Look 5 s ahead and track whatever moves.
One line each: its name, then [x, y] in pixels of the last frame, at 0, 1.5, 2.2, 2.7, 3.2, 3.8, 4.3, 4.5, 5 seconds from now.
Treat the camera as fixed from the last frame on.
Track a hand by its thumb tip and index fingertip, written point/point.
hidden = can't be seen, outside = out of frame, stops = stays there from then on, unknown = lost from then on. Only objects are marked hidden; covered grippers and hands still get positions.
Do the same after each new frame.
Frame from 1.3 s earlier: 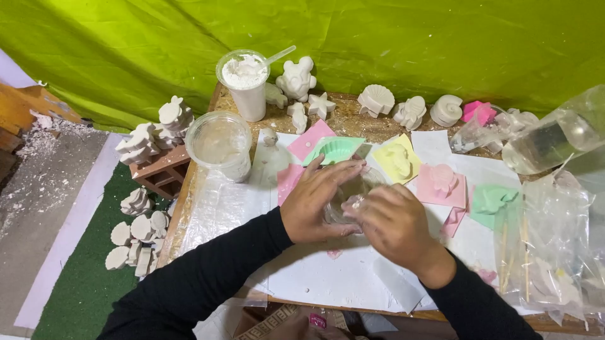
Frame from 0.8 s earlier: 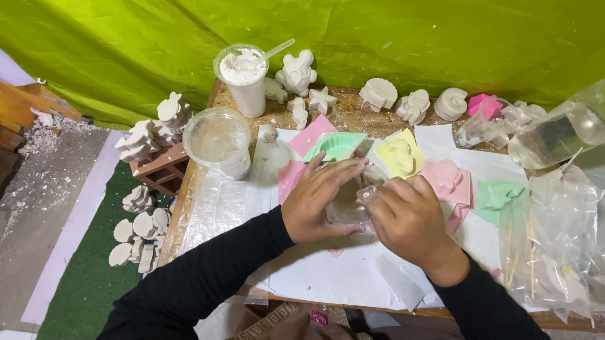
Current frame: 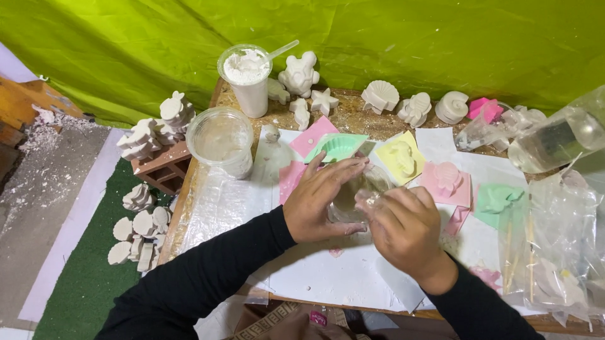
right hand: [366, 203]/[365, 211] [360, 211]/[363, 219] [366, 212]/[368, 220] [364, 205]/[356, 209] [368, 217]/[365, 221] [363, 207]/[364, 206] [362, 200]/[358, 204] [366, 194]/[367, 204] [362, 200]/[365, 207]

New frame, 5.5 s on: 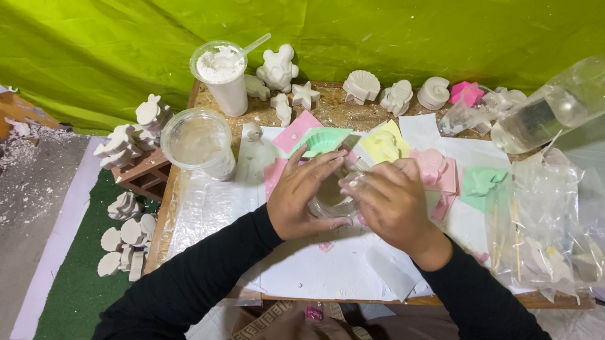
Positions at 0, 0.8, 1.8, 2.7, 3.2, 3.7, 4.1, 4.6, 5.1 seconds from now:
right hand: [353, 189]/[350, 194] [341, 200]/[347, 206] [374, 175]/[368, 177] [364, 198]/[359, 197] [368, 202]/[366, 201] [364, 203]/[360, 202] [367, 207]/[364, 205] [370, 201]/[369, 202] [375, 202]/[369, 200]

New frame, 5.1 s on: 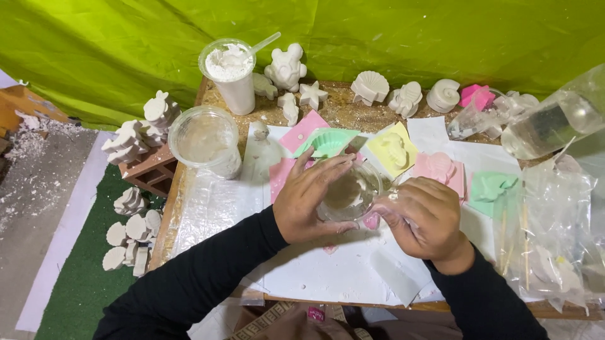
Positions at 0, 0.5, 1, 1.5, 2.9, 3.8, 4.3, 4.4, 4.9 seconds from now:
right hand: [382, 206]/[376, 204] [366, 198]/[360, 193] [357, 201]/[353, 204] [370, 191]/[362, 189] [349, 203]/[343, 208] [353, 197]/[346, 194] [357, 196]/[351, 199] [348, 202]/[347, 207] [352, 201]/[348, 204]

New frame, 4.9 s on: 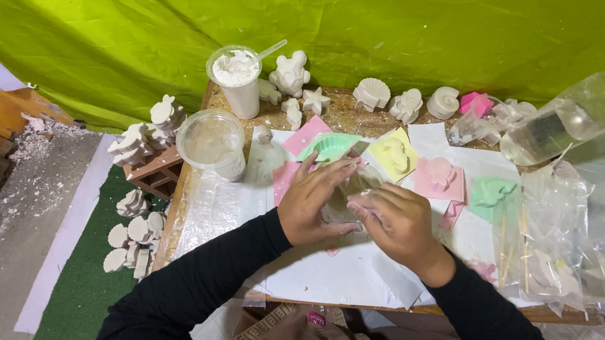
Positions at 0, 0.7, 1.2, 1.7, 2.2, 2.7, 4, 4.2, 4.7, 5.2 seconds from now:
right hand: [355, 202]/[351, 206] [363, 197]/[360, 201] [366, 187]/[359, 185] [393, 182]/[384, 183] [372, 196]/[366, 192] [382, 195]/[376, 189] [352, 202]/[347, 203] [374, 191]/[365, 186] [392, 178]/[383, 176] [361, 199]/[360, 203]

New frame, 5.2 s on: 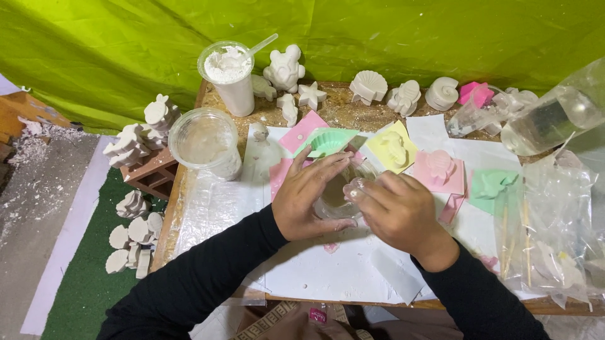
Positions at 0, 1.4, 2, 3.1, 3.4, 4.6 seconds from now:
right hand: [358, 195]/[357, 199] [360, 199]/[359, 201] [368, 184]/[362, 179] [352, 202]/[353, 202] [356, 198]/[351, 201] [356, 189]/[352, 187]

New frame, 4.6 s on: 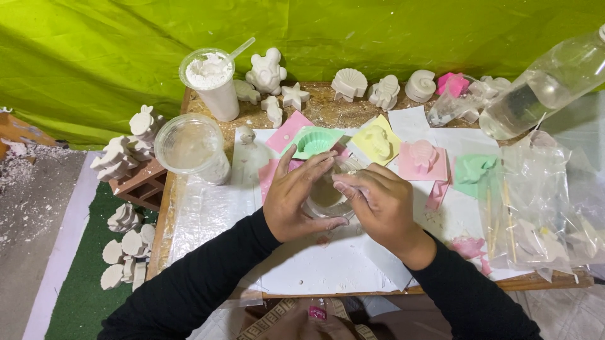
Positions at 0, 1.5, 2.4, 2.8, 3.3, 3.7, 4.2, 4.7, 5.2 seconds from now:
clear plastic mixing cup with plaster mix: [332, 189] [300, 155] [299, 156] [294, 153] [291, 153] [293, 155] [297, 157] [309, 178] [310, 185]
small clear plaster-coated stirring spoon: hidden [310, 167] [309, 166] [305, 166] [302, 165] [301, 166] [305, 168] [319, 192] [310, 185]
pink square silicone mold with rounded figure: [423, 160] [428, 147] [419, 143] stops
pink silicone star mold: [437, 195] [437, 195] [444, 169] [427, 163] [374, 182] [333, 196] [341, 184] [326, 166] [326, 166]
left hand: [349, 220]/[334, 160] [318, 181]/[281, 124] [315, 177]/[280, 123] [314, 178]/[274, 119] [314, 179]/[265, 118] [314, 181]/[267, 120] [318, 182]/[282, 129] [332, 206]/[300, 160] [337, 215]/[306, 171]
right hand: [339, 182]/[335, 180] [420, 157]/[434, 137] [458, 176]/[464, 171] [440, 168]/[446, 141] [350, 208]/[340, 208] [348, 229]/[344, 185] [357, 182]/[355, 163] [324, 230]/[323, 192] [326, 204]/[321, 207]

